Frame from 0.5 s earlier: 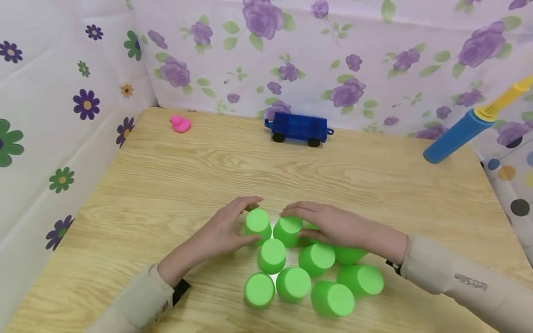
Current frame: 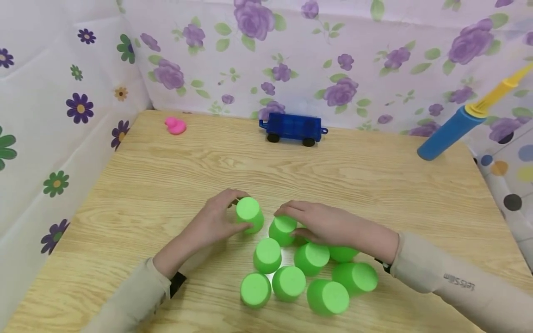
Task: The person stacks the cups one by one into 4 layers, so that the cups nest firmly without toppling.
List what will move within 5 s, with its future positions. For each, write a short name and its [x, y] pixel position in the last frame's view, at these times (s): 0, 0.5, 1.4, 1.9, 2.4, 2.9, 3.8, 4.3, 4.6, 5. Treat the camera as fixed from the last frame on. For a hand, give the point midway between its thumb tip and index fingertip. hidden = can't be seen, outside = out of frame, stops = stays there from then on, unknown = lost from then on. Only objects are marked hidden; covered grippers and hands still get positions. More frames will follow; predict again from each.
green plastic cup: [249, 215] [257, 180] [261, 168] [266, 165] stops
green plastic cup: [283, 229] [284, 229] [284, 228] [283, 230] [290, 199] [302, 159] [295, 167] [296, 168] [303, 165] [303, 165]
left hand: [249, 212] [257, 176] [261, 163] [254, 168] [266, 239] [275, 254] stops
right hand: [279, 223] [281, 223] [281, 224] [281, 224] [294, 196] [302, 154] [287, 163] [286, 162] [299, 162] [329, 181]

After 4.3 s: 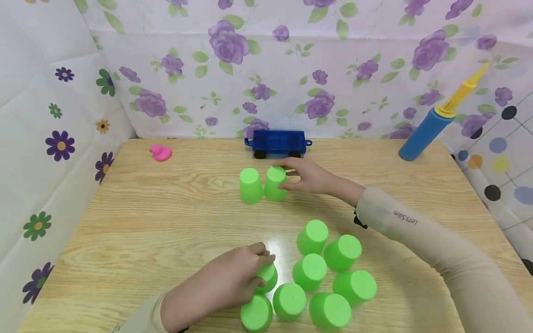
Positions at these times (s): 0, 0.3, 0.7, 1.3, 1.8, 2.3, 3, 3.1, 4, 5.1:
green plastic cup: [266, 276] [265, 276] [266, 277] [264, 244] [286, 201] [304, 178] [303, 186] stops
green plastic cup: [342, 253] [342, 253] [342, 253] [342, 253] [342, 253] [343, 252] [345, 252] [345, 252] [345, 252] [357, 201]
left hand: [265, 271] [266, 268] [265, 271] [262, 240] [286, 196] [305, 172] [305, 177] [305, 178] [304, 177] [321, 234]
right hand: [272, 176] [285, 175] [315, 191] [341, 236] [348, 244] [342, 243] [344, 245] [344, 245] [343, 245] [360, 190]

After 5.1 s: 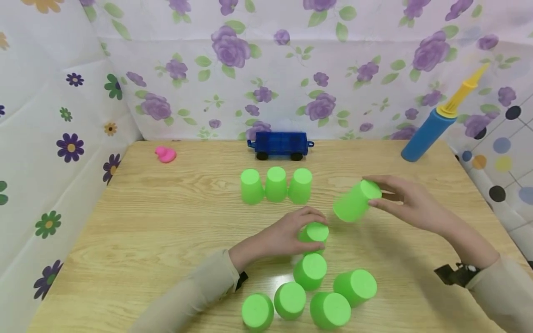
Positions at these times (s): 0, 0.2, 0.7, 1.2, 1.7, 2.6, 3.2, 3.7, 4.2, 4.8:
green plastic cup: [356, 201] [351, 187] [332, 183] [326, 185] [324, 185] stops
green plastic cup: [314, 237] [315, 237] [316, 237] [315, 237] [315, 237] [315, 237] [306, 223] [260, 169] [254, 155] [262, 159]
left hand: [321, 234] [321, 233] [317, 234] [317, 235] [317, 235] [318, 234] [308, 216] [258, 158] [254, 144] [262, 148]
right hand: [360, 190] [351, 179] [330, 175] [323, 177] [321, 176] [347, 194] [353, 265] [347, 282] [350, 277] [351, 278]

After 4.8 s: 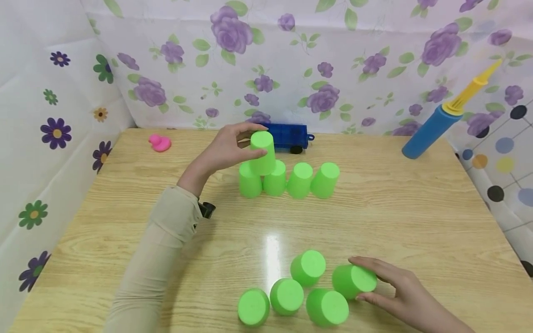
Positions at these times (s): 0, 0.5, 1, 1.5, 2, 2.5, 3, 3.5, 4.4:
green plastic cup: [354, 281] [355, 282] [355, 286] [355, 275] [359, 209] [330, 158] [295, 148] [291, 154] [288, 156]
left hand: [263, 141] [263, 144] [247, 136] [244, 215] [255, 292] [261, 301] [252, 302] [256, 304] [257, 301]
right hand: [351, 277] [351, 278] [349, 278] [354, 267] [358, 204] [331, 154] [299, 141] [292, 145] [287, 146]

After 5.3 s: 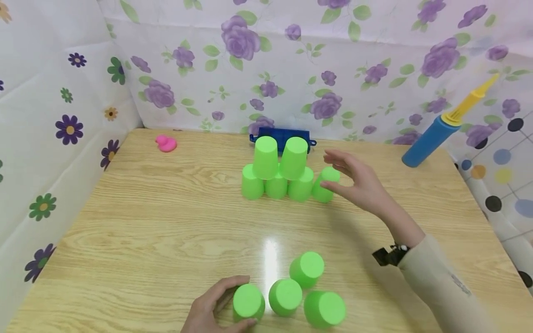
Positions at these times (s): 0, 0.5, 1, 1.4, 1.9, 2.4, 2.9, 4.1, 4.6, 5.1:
green plastic cup: [248, 303] [229, 268] [237, 224] [264, 195] [321, 149] [332, 146] [333, 155] [325, 159] stops
green plastic cup: [325, 309] [325, 309] [325, 309] [327, 308] [325, 307] [326, 307] [327, 307] [327, 306] [327, 310] [366, 268]
left hand: [251, 299] [226, 263] [235, 226] [258, 194] [319, 144] [334, 141] [334, 151] [327, 152] [319, 160] [283, 219]
right hand: [319, 169] [336, 241] [342, 298] [330, 303] [322, 304] [322, 303] [324, 303] [324, 302] [326, 302] [366, 257]

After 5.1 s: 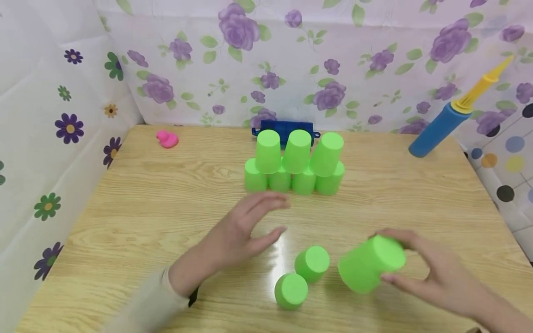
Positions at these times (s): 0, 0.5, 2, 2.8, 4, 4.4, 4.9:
green plastic cup: [371, 264] [364, 175] [319, 117] stops
green plastic cup: [291, 290] [291, 290] [288, 287] [288, 287] [280, 271] [260, 234] [240, 181]
left hand: [285, 216] [305, 299] [294, 283] [293, 283] [279, 268] [251, 230] [237, 182]
right hand: [371, 253] [369, 160] [315, 105] [313, 104] [343, 142] [318, 219] [315, 265]

